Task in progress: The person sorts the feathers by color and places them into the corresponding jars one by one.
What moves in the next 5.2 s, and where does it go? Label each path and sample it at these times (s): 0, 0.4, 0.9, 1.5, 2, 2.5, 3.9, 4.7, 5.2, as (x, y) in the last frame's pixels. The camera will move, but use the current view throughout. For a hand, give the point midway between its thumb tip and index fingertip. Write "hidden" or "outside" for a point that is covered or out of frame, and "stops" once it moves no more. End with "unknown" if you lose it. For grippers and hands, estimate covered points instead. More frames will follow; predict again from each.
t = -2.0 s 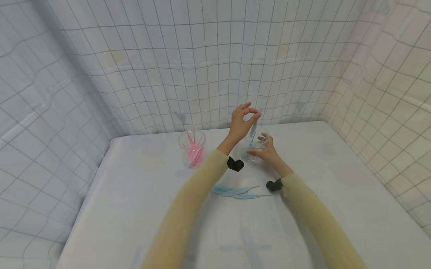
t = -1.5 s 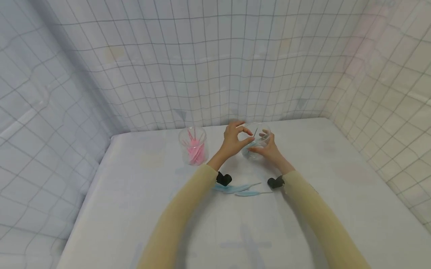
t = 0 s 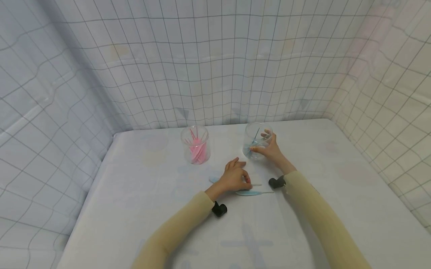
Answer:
light blue feather: (241, 186) (235, 179) (246, 152) (260, 118) (252, 143) hidden hidden hidden hidden
light blue feather: (215, 181) (215, 181) (215, 181) (215, 181) (215, 181) (215, 181) (227, 188) (248, 143) (258, 121)
left hand: (243, 186) (241, 177) (247, 147) (258, 109) (250, 126) (236, 160) (234, 187) (245, 124) (257, 110)

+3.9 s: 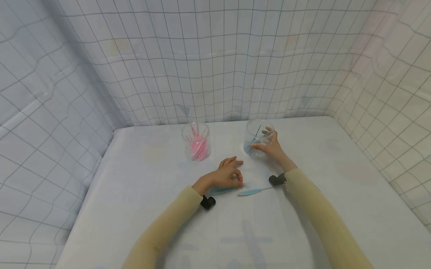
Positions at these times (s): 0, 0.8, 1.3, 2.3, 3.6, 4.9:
light blue feather: (228, 186) (248, 143) (260, 118) (252, 143) hidden hidden
light blue feather: (221, 191) (221, 191) (221, 191) (221, 191) (222, 189) (252, 123)
left hand: (234, 185) (247, 121) (258, 108) (245, 126) (232, 183) (252, 106)

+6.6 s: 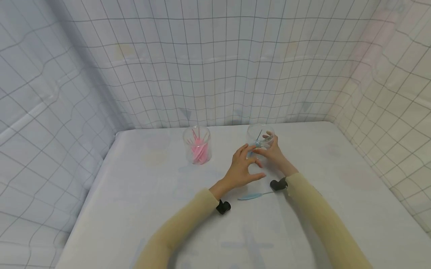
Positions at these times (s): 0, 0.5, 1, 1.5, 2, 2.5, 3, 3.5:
light blue feather: (253, 196) (253, 195) (254, 195) (253, 194) (253, 192) (257, 158) (260, 121) (255, 147)
left hand: (255, 172) (260, 188) (253, 191) (250, 192) (249, 190) (249, 149) (259, 109) (254, 121)

